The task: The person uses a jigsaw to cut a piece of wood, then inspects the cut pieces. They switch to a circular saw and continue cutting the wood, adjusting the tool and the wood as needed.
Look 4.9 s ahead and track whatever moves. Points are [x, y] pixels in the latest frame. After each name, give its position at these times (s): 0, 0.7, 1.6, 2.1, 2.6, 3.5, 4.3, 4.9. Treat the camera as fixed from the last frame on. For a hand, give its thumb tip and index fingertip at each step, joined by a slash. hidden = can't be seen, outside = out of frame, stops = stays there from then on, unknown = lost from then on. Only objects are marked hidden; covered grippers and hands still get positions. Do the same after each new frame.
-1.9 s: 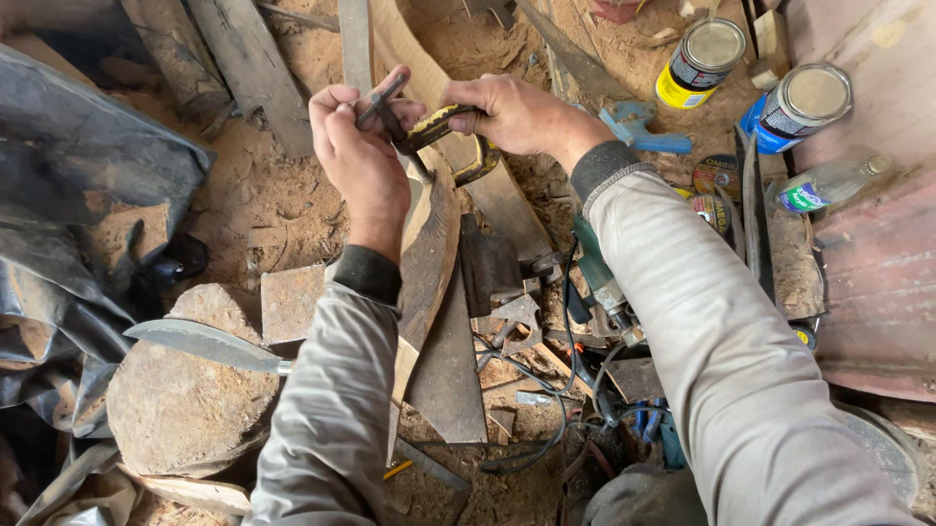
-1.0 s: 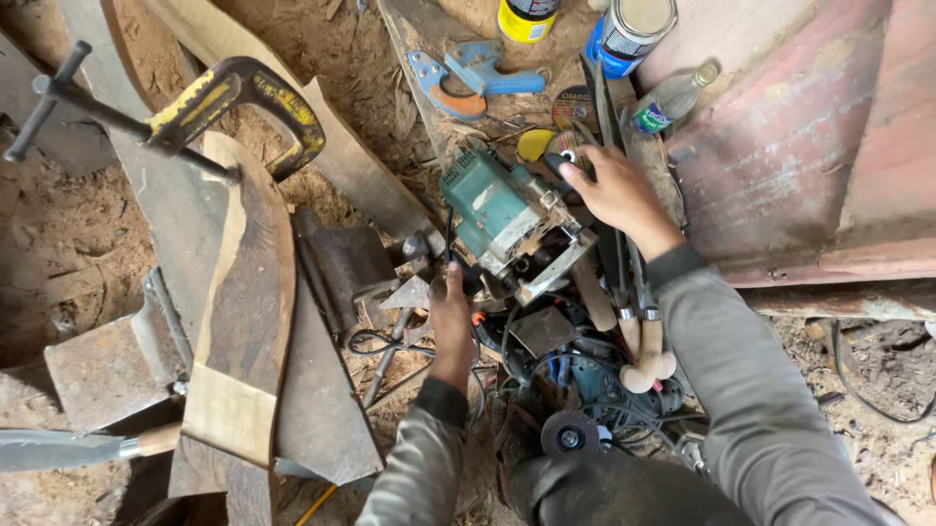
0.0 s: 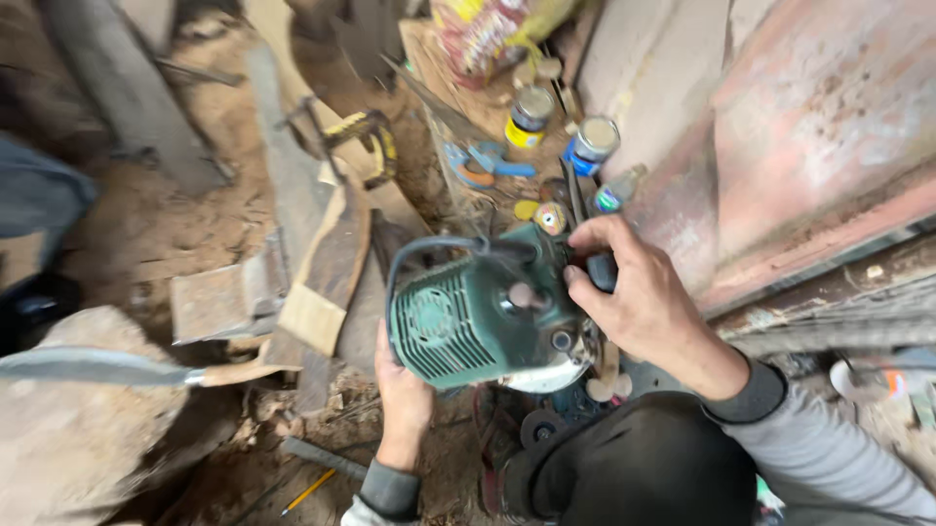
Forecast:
green plunge router: [490, 314] outside [238, 327] [233, 308] [269, 316] [231, 358] outside outside
left hand: [431, 331]/[420, 305] [173, 431]/[161, 438] [201, 332]/[184, 343] [217, 327]/[193, 337] [203, 329]/[178, 331] [167, 389]/[198, 371] outside outside
right hand: [572, 273]/[580, 242] [395, 267]/[393, 257] [359, 207]/[350, 205] [336, 209]/[336, 211] [351, 207]/[355, 207] [336, 214]/[332, 224] [464, 500]/[505, 456] outside/[457, 493]

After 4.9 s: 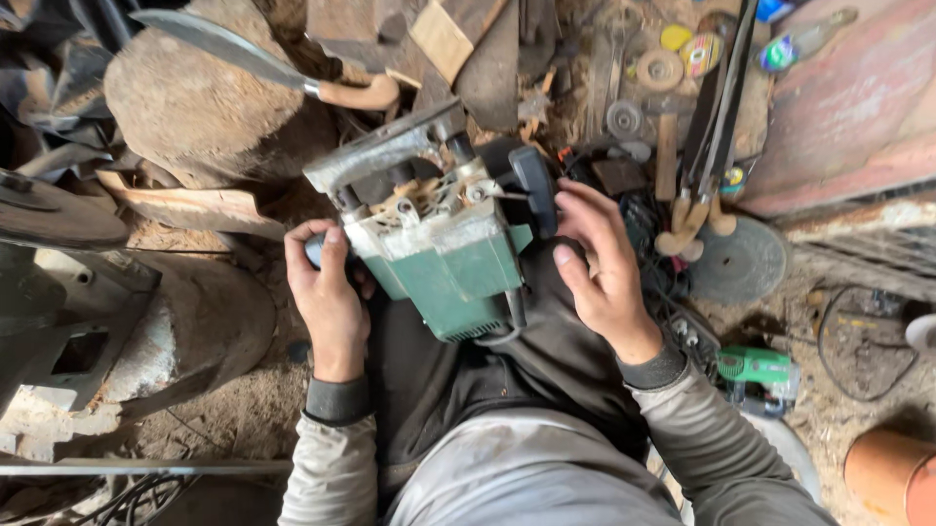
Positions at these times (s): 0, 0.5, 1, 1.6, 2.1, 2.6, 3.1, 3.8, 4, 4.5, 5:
green plunge router: [431, 231] [424, 237] [423, 262] [463, 243] [466, 234] [474, 221] stops
left hand: [336, 233]/[332, 232] [332, 244]/[328, 238] [331, 271]/[317, 240] [375, 265]/[278, 215] [432, 198]/[329, 154] [475, 183]/[355, 115] [456, 187]/[358, 138] [442, 192]/[355, 153] stops
right hand: [558, 253]/[561, 207] [525, 291]/[522, 271] [530, 291]/[526, 253] [550, 260]/[547, 251] [553, 259]/[550, 249] [531, 240]/[532, 226] [531, 256]/[541, 248] [527, 260]/[541, 243] [526, 261]/[541, 242] [529, 257]/[535, 253] [533, 258]/[540, 252]

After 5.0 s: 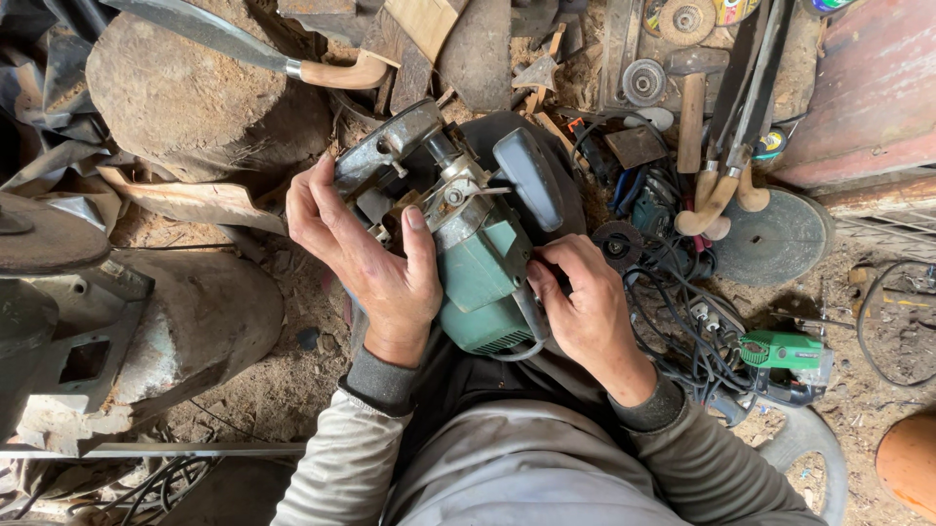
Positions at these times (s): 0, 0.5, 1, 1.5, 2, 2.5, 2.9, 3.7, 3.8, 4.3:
green plunge router: [458, 231] [455, 234] [419, 304] [420, 347] [419, 336] [426, 354] [432, 384] [443, 384] [444, 381] [447, 337]
left hand: [416, 209]/[321, 170] [411, 214]/[319, 175] [359, 365]/[288, 336] [373, 436]/[308, 430] [363, 434]/[320, 403] [401, 524]/[409, 496] outside/[403, 524] outside/[451, 518] outside/[458, 514] [486, 473]/[442, 469]
right hand: [534, 266]/[541, 260] [527, 274]/[536, 264] [524, 331]/[518, 302] [503, 285]/[487, 278] [476, 362]/[480, 361] [545, 379]/[531, 346] [488, 358]/[468, 334] [504, 375]/[489, 346] [506, 370]/[490, 338] [548, 360]/[537, 328]

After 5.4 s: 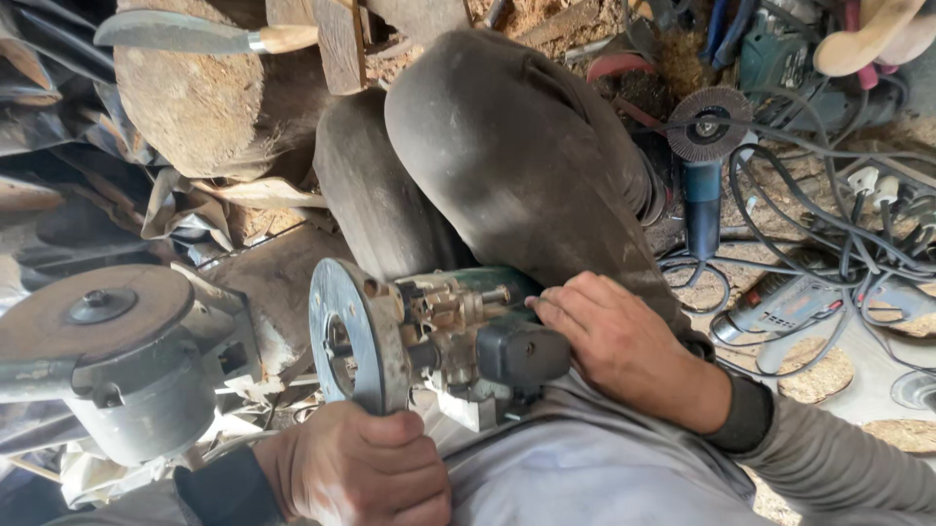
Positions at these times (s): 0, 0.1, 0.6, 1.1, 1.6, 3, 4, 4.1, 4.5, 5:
green plunge router: [439, 339] [441, 336] [435, 338] [439, 339] [441, 340] [445, 351] [457, 253] [465, 249] [493, 263] [469, 304]
left hand: [420, 488]/[408, 483] [446, 504]/[404, 493] outside/[416, 509] outside/[405, 513] [481, 521]/[423, 498] [458, 508]/[397, 492] [182, 327]/[168, 268] [249, 299]/[252, 251] [401, 305]/[369, 285] [448, 348]/[375, 314]
right hand: [566, 337]/[532, 297] [564, 340]/[534, 300] [571, 337]/[542, 303] [568, 342]/[549, 309] [568, 332]/[553, 302] [555, 320]/[545, 305] [568, 281]/[563, 266] [576, 276]/[572, 262] [643, 265]/[627, 225] [568, 285]/[557, 203]

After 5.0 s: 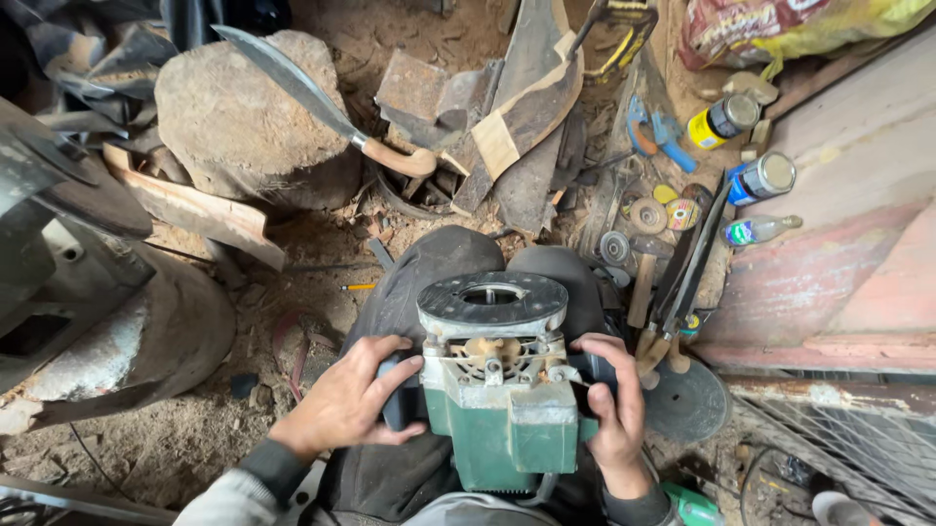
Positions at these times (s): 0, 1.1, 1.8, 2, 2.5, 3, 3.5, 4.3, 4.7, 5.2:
green plunge router: [500, 383] [530, 96] [549, 104] [573, 104] [588, 61] [568, 92] [555, 112] [480, 206] [468, 166] [538, 189]
left hand: [422, 429]/[417, 356] [475, 25]/[460, 67] [514, 26]/[496, 9] [540, 33]/outside outside [517, 2]/[494, 27] [533, 43]/[513, 17] [435, 304]/[387, 192] [370, 127]/[394, 131] [401, 178]/[422, 204]
right hand: [597, 385]/[589, 344] [595, 111]/[581, 138] [592, 113]/[593, 131] [613, 102]/[602, 117] [662, 94]/[633, 125] [663, 105]/[622, 155] [629, 107]/[594, 116] [570, 147]/[589, 107] [579, 167]/[607, 140] [658, 171]/[632, 156]

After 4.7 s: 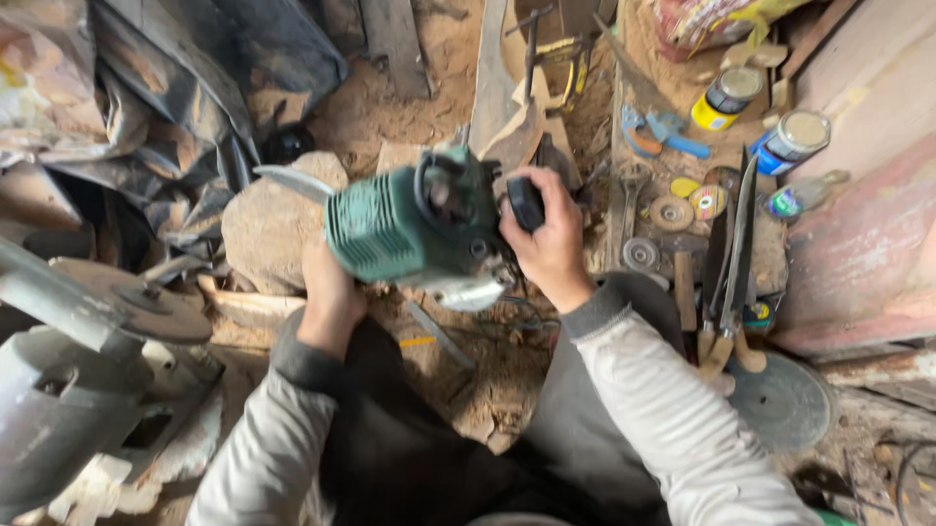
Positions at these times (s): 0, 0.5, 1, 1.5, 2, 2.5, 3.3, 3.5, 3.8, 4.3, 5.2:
green plunge router: [421, 231] [457, 238] [446, 345] [443, 381] [458, 370] [466, 379] [476, 365] [477, 364] [476, 362] [469, 344] [453, 348]
left hand: [343, 222]/[365, 218] [327, 265]/[367, 276] [367, 391]/[355, 359] [363, 455]/[371, 395] [403, 414]/[386, 412] [416, 433]/[413, 425] [441, 414]/[424, 410] [440, 411]/[425, 406] [438, 410]/[424, 406] [389, 341]/[392, 282] [328, 339]/[363, 324]
right hand: [509, 206]/[519, 178] [569, 191]/[544, 185] [515, 318]/[501, 301] [498, 391]/[486, 351] [553, 370]/[542, 350] [526, 406]/[530, 377] [531, 395]/[538, 370] [532, 395]/[539, 376] [533, 394]/[535, 368] [525, 351]/[532, 298] [543, 293]/[536, 265]

